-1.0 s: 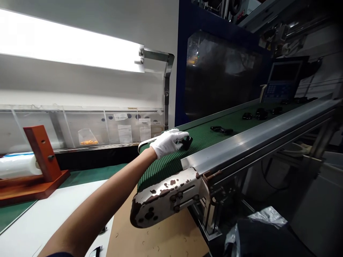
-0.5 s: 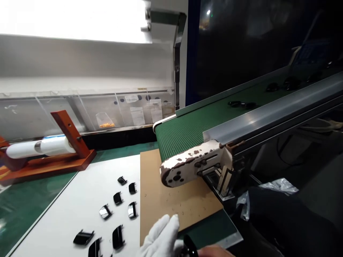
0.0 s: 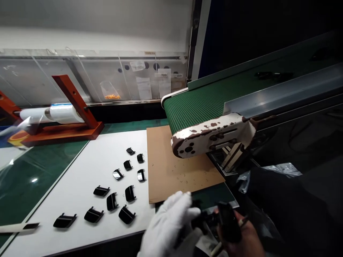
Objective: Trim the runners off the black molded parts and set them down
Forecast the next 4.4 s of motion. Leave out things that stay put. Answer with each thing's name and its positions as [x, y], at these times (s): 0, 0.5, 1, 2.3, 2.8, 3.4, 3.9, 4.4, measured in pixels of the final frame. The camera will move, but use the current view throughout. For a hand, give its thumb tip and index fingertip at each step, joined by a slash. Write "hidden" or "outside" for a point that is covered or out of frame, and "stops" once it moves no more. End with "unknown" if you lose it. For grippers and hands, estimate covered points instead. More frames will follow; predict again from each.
glossy black molded part: [195, 216] [201, 221] [196, 221] [195, 229] [198, 235] [202, 231] [206, 252] [177, 190]
glossy black molded part: [229, 222] [234, 216] [228, 215] [230, 234] [230, 230] [225, 226] [236, 225] [246, 224]
black plastic runner: [210, 218] [218, 217] [213, 217] [211, 229] [213, 231] [213, 224] [219, 251] [251, 242]
trimming knife with cream handle: hidden outside outside [243, 226] [242, 234] [241, 241] [241, 247] outside
left hand: [187, 228]/[182, 196] outside/[189, 185] [218, 249]/[188, 185] [214, 251]/[203, 195] outside/[195, 200] [224, 255]/[199, 199] outside/[217, 252] [181, 197]/[181, 180]

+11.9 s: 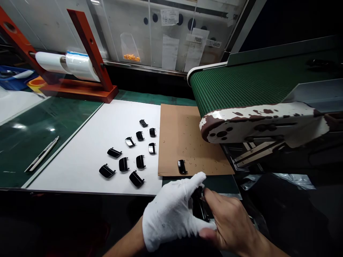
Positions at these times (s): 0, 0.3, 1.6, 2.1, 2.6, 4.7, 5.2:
glossy black molded part: [199, 205] [200, 204] [201, 192] [194, 183] [195, 186] [183, 199] [138, 164]
trimming knife with cream handle: [203, 193] [202, 195] [254, 219] hidden hidden hidden hidden
left hand: [221, 232]/[206, 176] [223, 229]/[206, 175] [217, 211]/[206, 162] [202, 201]/[199, 155] [203, 203]/[199, 159] [193, 213]/[196, 173] unknown
right hand: [204, 239]/[201, 204] [204, 237]/[200, 204] [230, 200]/[226, 209] unknown

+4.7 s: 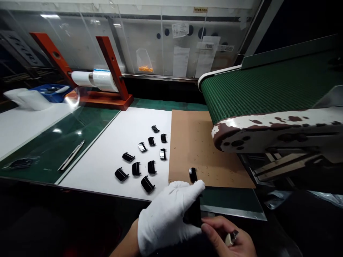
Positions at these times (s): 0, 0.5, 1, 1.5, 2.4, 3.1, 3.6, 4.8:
glossy black molded part: [193, 174] [193, 174] [193, 174] [197, 177] [225, 209] [220, 205] [218, 209] [228, 221]
glossy black molded part: [194, 212] [148, 170] [120, 143] stops
trimming knife with cream handle: hidden hidden hidden [229, 215] [266, 233] [260, 236] [258, 222] [231, 212]

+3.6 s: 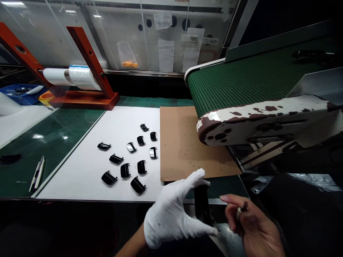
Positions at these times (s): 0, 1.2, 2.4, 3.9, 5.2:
glossy black molded part: [202, 205] [209, 214] [204, 208] [206, 205] [210, 209]
trimming knife with cream handle: [241, 211] [216, 205] hidden [245, 221] hidden
left hand: [219, 244]/[204, 170] outside/[213, 180] [224, 240]/[203, 180] [225, 231]/[208, 176] [222, 225]/[206, 181]
right hand: [245, 211]/[218, 200] outside/[208, 213] [209, 238]/[208, 217] [211, 219]/[213, 221] [205, 253]/[206, 211]

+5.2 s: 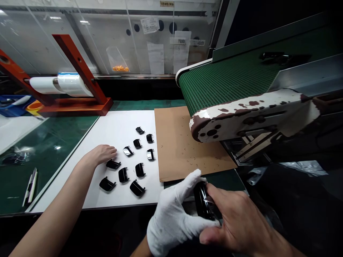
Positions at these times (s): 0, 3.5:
glossy black molded part: [204, 201] [125, 134]
pair of black molded parts on a runner: [284, 58] [240, 210]
left hand: [218, 216]/[202, 177] [233, 211]/[264, 190]

